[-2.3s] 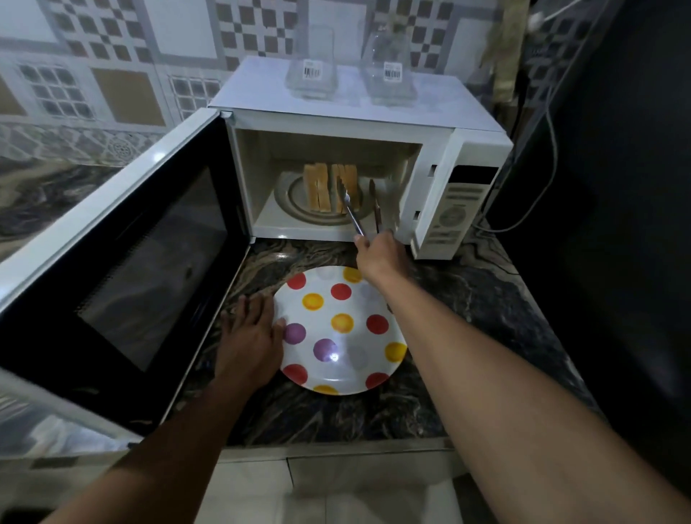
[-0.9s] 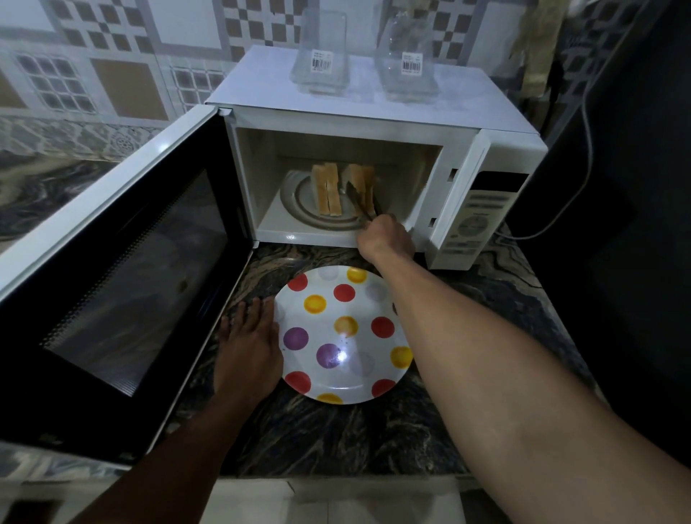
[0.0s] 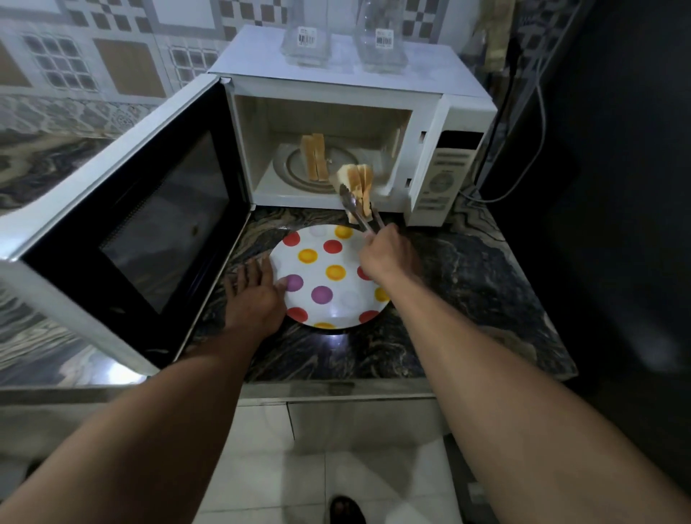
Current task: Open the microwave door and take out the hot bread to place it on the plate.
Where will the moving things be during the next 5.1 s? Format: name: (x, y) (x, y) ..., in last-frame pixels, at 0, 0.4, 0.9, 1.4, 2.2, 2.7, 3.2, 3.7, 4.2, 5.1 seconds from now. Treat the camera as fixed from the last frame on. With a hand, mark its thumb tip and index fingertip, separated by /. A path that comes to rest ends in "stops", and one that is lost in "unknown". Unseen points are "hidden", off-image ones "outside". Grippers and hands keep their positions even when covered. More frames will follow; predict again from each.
metal tongs: (364, 215) (360, 273) (356, 296) (364, 251) (323, 168) (320, 162) (315, 172) (313, 225) (323, 272) (325, 281)
stack of bread slices: (356, 188) (351, 241) (345, 260) stops
stack of bread slices: (314, 157) (314, 157) (314, 157) (314, 157) (313, 151) (315, 148) (310, 150) (304, 198) (312, 250) (320, 265)
right hand: (372, 230)/(384, 235) (366, 290)/(381, 292) (355, 311)/(378, 304) (364, 273)/(389, 265) (328, 182)/(329, 186) (330, 175)/(326, 181) (322, 178)/(329, 192) (320, 234)/(338, 239) (328, 289)/(344, 282) (329, 298)/(355, 286)

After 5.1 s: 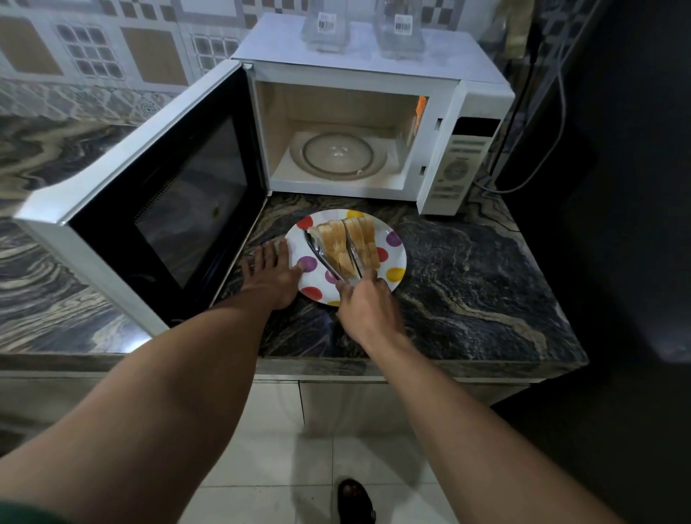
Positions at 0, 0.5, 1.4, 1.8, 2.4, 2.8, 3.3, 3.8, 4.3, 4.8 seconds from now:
metal tongs: (339, 264) (340, 237) (358, 171) (377, 159) (367, 148) (364, 150) (367, 158) (358, 179) (309, 235) (307, 265)
left hand: (303, 260)/(282, 240) (301, 262)/(281, 238) (364, 155)/(365, 165) (387, 138)/(386, 148) (375, 126)/(375, 135) (370, 128)/(370, 136) (372, 136)/(373, 150) (355, 157)/(348, 144) (323, 214)/(312, 205) (319, 244)/(307, 233)
right hand: (342, 279)/(368, 270) (345, 256)/(372, 246) (349, 207)/(350, 201) (379, 224)/(384, 208) (379, 205)/(387, 197) (372, 207)/(378, 198) (377, 185)/(371, 152) (365, 208)/(361, 202) (393, 227)/(401, 207) (389, 255)/(396, 219)

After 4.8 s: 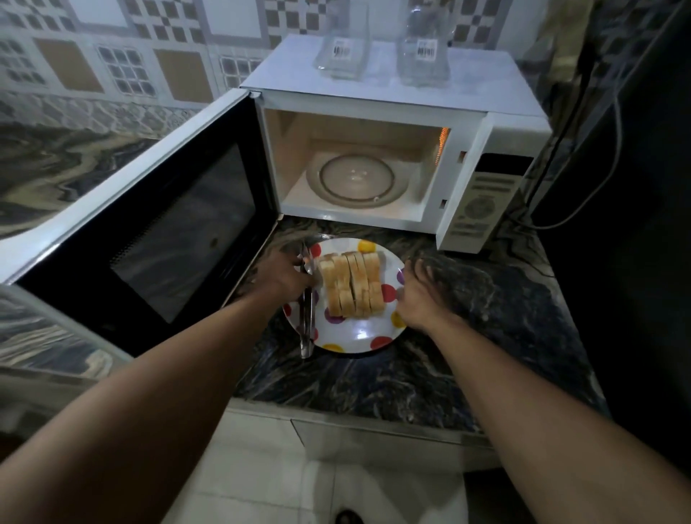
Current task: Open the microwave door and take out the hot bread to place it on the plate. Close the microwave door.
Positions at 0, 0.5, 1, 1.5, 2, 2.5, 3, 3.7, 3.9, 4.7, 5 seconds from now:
metal tongs: (307, 299) (309, 299) (309, 298) (301, 295) (285, 287) (273, 300) (270, 367) outside outside outside outside
stack of bread slices: (366, 283) (366, 283) (366, 283) (366, 284) (361, 285) (363, 313) (395, 388) outside outside outside outside
stack of bread slices: (338, 285) (338, 285) (338, 285) (334, 285) (321, 283) (308, 312) (320, 422) hidden hidden hidden hidden
white polka-dot plate: (347, 295) (347, 295) (347, 294) (347, 298) (336, 301) (326, 336) (350, 442) outside hidden outside outside
left hand: (321, 279)/(311, 265) (318, 275)/(296, 264) (299, 297)/(290, 278) (293, 294)/(289, 275) (280, 290)/(292, 253) (261, 308)/(291, 266) (259, 381)/(295, 315) outside outside outside outside
right hand: (398, 295)/(409, 255) (395, 292)/(404, 256) (386, 292)/(398, 277) (387, 301)/(396, 273) (384, 309)/(396, 262) (395, 339)/(411, 295) (436, 427)/(452, 354) outside outside outside outside

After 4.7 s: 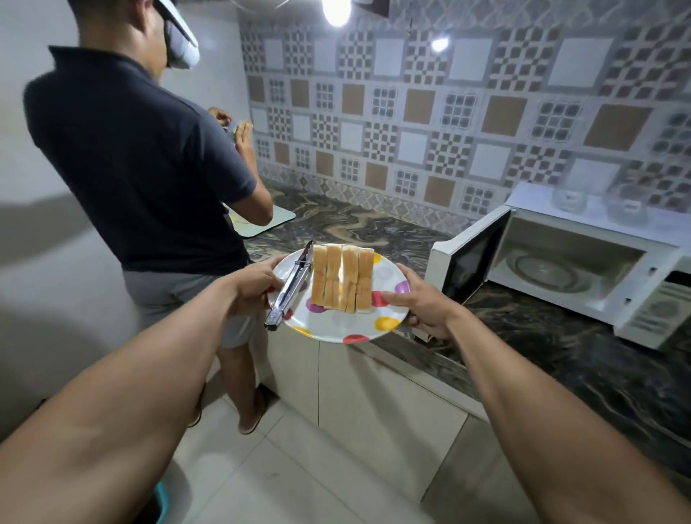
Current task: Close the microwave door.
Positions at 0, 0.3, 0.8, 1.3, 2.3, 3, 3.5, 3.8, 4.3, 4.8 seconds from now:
metal tongs: (289, 285) (290, 261) (312, 238) (328, 237) (352, 265) (353, 266) (353, 266) (353, 266) (353, 266) hidden
stack of bread slices: (357, 279) (347, 257) (357, 238) (366, 240) (383, 272) stops
stack of bread slices: (326, 276) (322, 253) (337, 234) (349, 235) (368, 265) stops
white polka-dot plate: (338, 294) (341, 282) (353, 274) (369, 287) (391, 322) (392, 321) (381, 289) stops
white microwave door with dark window: (471, 263) (471, 263) (471, 263) (471, 263) (471, 263) (471, 263) (471, 263) (471, 263) (463, 267) (504, 277)
left hand: (288, 297)/(307, 263) (286, 270)/(307, 241) (305, 247)/(327, 224) (328, 242)/(343, 226) (352, 263)/(357, 256) (355, 263)/(352, 256) (371, 215)/(370, 216) (416, 207)/(419, 211) (483, 223)/(500, 223) (525, 232)/(536, 229)
right hand: (376, 298)/(386, 268) (367, 275)/(379, 251) (369, 250)/(377, 235) (375, 252)/(385, 237) (388, 277)/(404, 274) (392, 277)/(406, 282) (406, 257)/(418, 254) (417, 224)/(434, 210) (448, 246)/(485, 230) (523, 272)/(550, 248)

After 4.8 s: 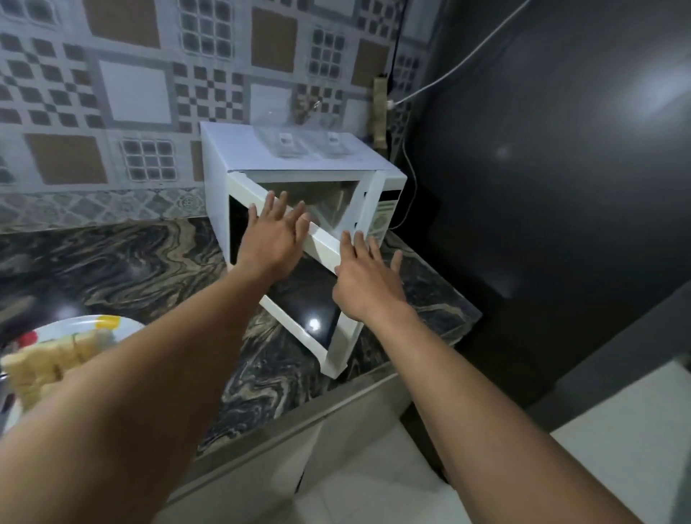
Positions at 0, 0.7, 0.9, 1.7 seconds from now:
white microwave door with dark window: (294, 272) (308, 234) (305, 224) (305, 218)
left hand: (305, 215)/(301, 202) (342, 190)/(325, 173) (353, 190)/(323, 165) (343, 175)/(311, 160)
right hand: (345, 272)/(348, 228) (376, 209)/(382, 183) (374, 199)/(379, 171) (358, 178)/(356, 159)

